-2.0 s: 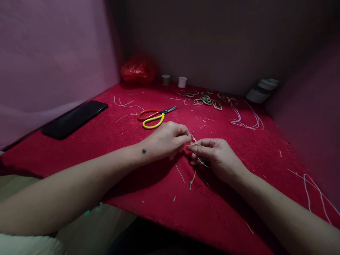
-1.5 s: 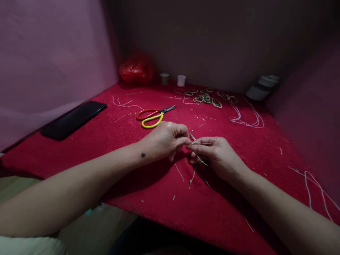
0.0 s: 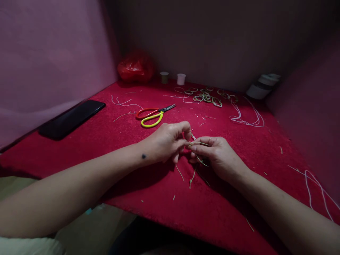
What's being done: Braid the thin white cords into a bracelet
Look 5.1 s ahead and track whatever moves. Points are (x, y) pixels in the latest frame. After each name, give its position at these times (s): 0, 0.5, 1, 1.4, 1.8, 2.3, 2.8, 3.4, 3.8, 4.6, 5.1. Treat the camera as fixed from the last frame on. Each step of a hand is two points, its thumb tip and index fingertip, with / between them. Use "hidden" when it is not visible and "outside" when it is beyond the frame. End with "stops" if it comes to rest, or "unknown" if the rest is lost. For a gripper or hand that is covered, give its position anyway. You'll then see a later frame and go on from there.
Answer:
left hand: (187, 144)/(189, 142) (185, 142)/(188, 142) (186, 143)/(189, 148) (185, 145)/(186, 149) (192, 142)/(190, 146) (189, 140)/(189, 141) (187, 143)/(188, 149) (194, 143)/(191, 145) (195, 141)/(191, 146) (193, 144)/(186, 146) (193, 144)/(190, 143)

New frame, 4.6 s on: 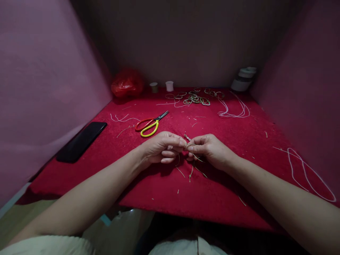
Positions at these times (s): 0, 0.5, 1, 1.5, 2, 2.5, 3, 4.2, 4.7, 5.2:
left hand: (186, 145)/(180, 148) (187, 145)/(183, 144) (185, 139)/(183, 144) (185, 130)/(183, 133) (185, 139)/(186, 143) (186, 139)/(188, 140) (191, 138)/(192, 139) (175, 135)/(176, 140) (183, 141)/(183, 147) (192, 148)/(189, 150)
right hand: (187, 150)/(187, 152) (186, 150)/(187, 153) (185, 150)/(187, 153) (186, 150)/(186, 153) (186, 151)/(186, 153) (186, 150)/(187, 155) (186, 150)/(189, 153) (189, 149)/(189, 150) (187, 151)/(187, 153) (188, 154)/(191, 158)

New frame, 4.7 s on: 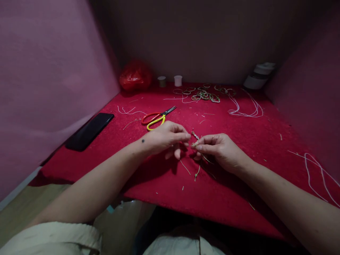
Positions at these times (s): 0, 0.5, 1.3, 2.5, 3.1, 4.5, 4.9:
left hand: (190, 137)/(190, 143) (199, 144)/(196, 146) (198, 136)/(196, 144) (196, 141)/(196, 145) (196, 137)/(195, 139) (203, 138)/(200, 144) (199, 144)/(198, 142)
right hand: (194, 148)/(194, 150) (195, 150)/(197, 155) (194, 148)/(195, 152) (195, 150)/(198, 151) (196, 147)/(197, 150) (205, 140)/(199, 144) (203, 140)/(197, 144)

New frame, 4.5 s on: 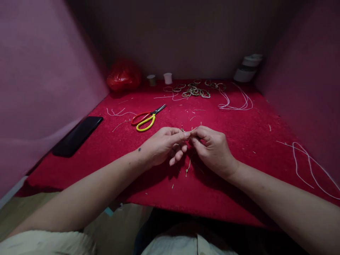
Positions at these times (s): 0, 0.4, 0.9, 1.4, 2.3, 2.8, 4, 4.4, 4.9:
left hand: (190, 135)/(188, 141) (187, 142)/(186, 139) (189, 142)/(186, 143) (188, 142)/(187, 143) (186, 144)/(186, 144) (187, 146)/(187, 147) (188, 141)/(188, 144) stops

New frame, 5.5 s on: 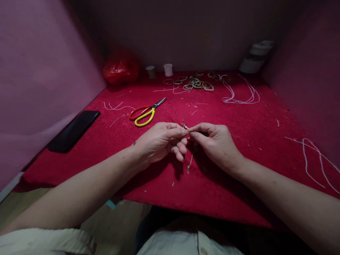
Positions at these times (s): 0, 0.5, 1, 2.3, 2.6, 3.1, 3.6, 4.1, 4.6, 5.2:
left hand: (188, 133)/(188, 136) (188, 128)/(186, 129) (190, 126)/(189, 128) (187, 127)/(188, 128) (189, 131)/(189, 132) (193, 129)/(190, 129) (190, 130)/(191, 131) (191, 129)/(188, 131) (191, 126)/(189, 128) (192, 126)/(189, 126)
right hand: (191, 133)/(184, 134) (189, 133)/(186, 135) (187, 135)/(188, 140) (190, 129)/(189, 134) (192, 131)/(186, 135) (191, 133)/(188, 140) (191, 131)/(187, 135) (189, 133)/(190, 139) (186, 134)/(190, 137) (187, 135)/(190, 135)

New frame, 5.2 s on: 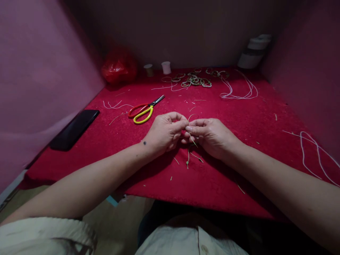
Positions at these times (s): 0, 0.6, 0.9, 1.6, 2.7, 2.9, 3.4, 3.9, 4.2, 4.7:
left hand: (189, 121)/(186, 122) (190, 118)/(188, 129) (191, 124)/(188, 126) (188, 127)/(183, 128) (182, 137)/(194, 128) (181, 130)/(183, 136) (167, 120)/(167, 128) (160, 126)/(159, 131) (158, 122)/(157, 126) (179, 135)/(183, 135)
right hand: (184, 130)/(187, 130) (188, 124)/(191, 126) (189, 122)/(192, 124) (189, 119)/(192, 122) (182, 137)/(195, 141) (182, 135)/(194, 141) (181, 138)/(193, 143) (185, 137)/(196, 140) (185, 137)/(196, 140) (185, 132)/(189, 134)

